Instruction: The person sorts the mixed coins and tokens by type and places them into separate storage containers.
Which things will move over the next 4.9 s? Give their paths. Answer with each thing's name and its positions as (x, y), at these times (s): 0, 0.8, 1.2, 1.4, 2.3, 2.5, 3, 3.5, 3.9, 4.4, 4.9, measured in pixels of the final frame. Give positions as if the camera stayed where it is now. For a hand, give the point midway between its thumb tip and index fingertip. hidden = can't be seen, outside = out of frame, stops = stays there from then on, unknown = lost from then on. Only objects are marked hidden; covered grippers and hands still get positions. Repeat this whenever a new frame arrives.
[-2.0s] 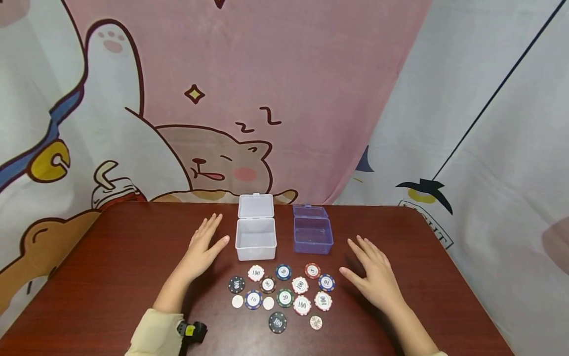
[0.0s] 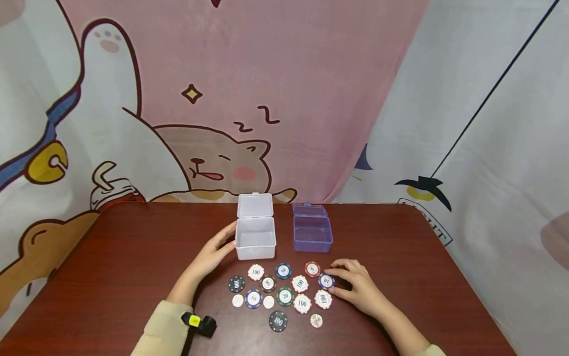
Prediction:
blue and white 10 poker chip: (326, 281) (326, 280) (328, 279) (328, 276) (309, 263) (305, 261) (289, 251) (279, 243) (272, 237) (266, 231) (262, 231)
right hand: (333, 283) (333, 283) (334, 282) (334, 279) (316, 267) (311, 265) (295, 255) (285, 246) (279, 239) (272, 233) (268, 232)

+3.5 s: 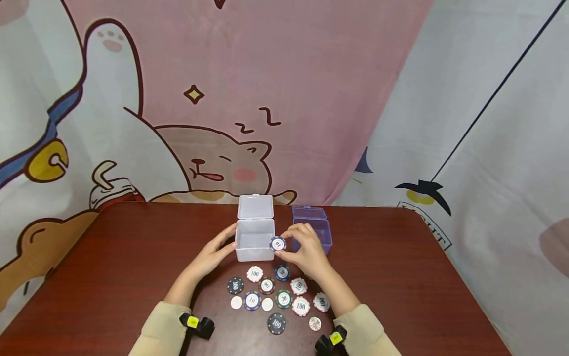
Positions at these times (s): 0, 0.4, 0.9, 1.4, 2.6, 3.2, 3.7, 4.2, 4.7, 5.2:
blue and white 10 poker chip: (278, 244) (272, 238) (266, 233) (262, 233) (261, 240) stops
right hand: (284, 247) (279, 241) (272, 234) (268, 234) (269, 242) (266, 260) (263, 271) (262, 273) stops

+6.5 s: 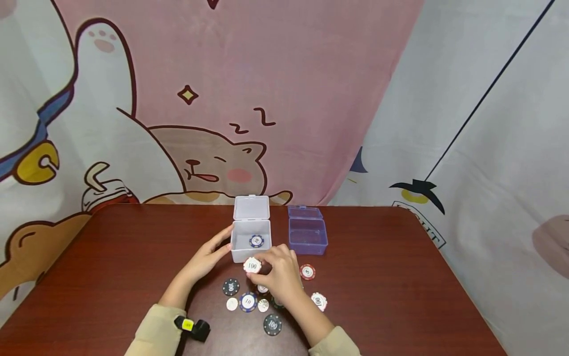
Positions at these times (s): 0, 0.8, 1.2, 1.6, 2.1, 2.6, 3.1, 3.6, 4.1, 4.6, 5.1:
white 100 poker chip: (252, 265) (255, 243) (254, 237) (253, 232) (254, 234) (254, 246) stops
right hand: (255, 268) (259, 245) (257, 239) (257, 233) (258, 236) (258, 233) (253, 243) (244, 263) (238, 282) (238, 287) (236, 287)

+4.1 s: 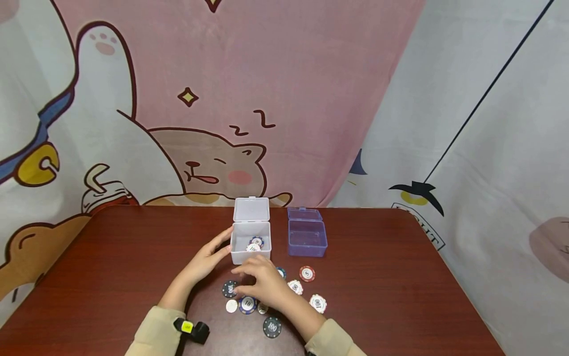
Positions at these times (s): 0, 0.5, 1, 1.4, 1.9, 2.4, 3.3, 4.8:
black 100 poker chip: (230, 289) (230, 289) (230, 289) (230, 289) (230, 289) (231, 290) (239, 284) (253, 242)
right hand: (238, 283) (238, 289) (236, 289) (235, 290) (236, 292) (237, 292) (244, 287) (259, 246)

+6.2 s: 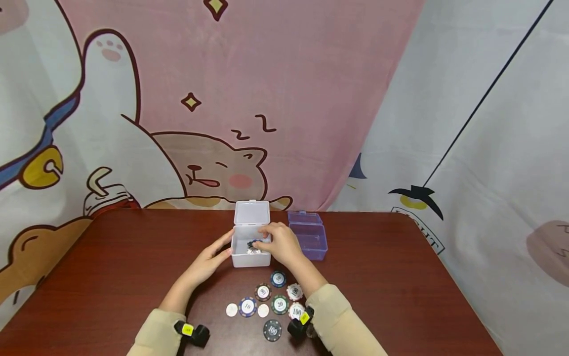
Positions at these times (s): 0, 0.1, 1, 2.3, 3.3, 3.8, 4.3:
right hand: (261, 239) (261, 239) (257, 262) (247, 307) (250, 310) (250, 306) (252, 299)

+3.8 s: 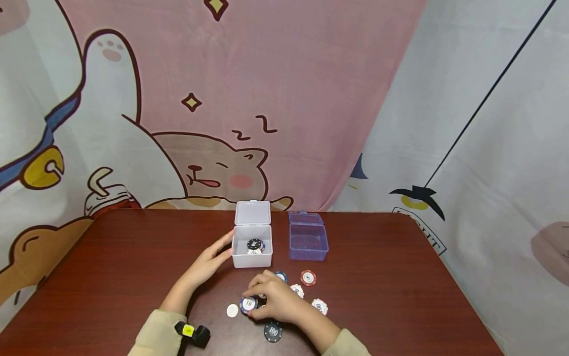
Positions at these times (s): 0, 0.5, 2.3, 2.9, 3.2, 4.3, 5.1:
blue and white 10 poker chip: (249, 305) (251, 297) (255, 246) (258, 238) (260, 239) (262, 247) (262, 247)
right hand: (251, 307) (253, 300) (258, 248) (260, 239) (262, 240) (263, 250) (266, 276)

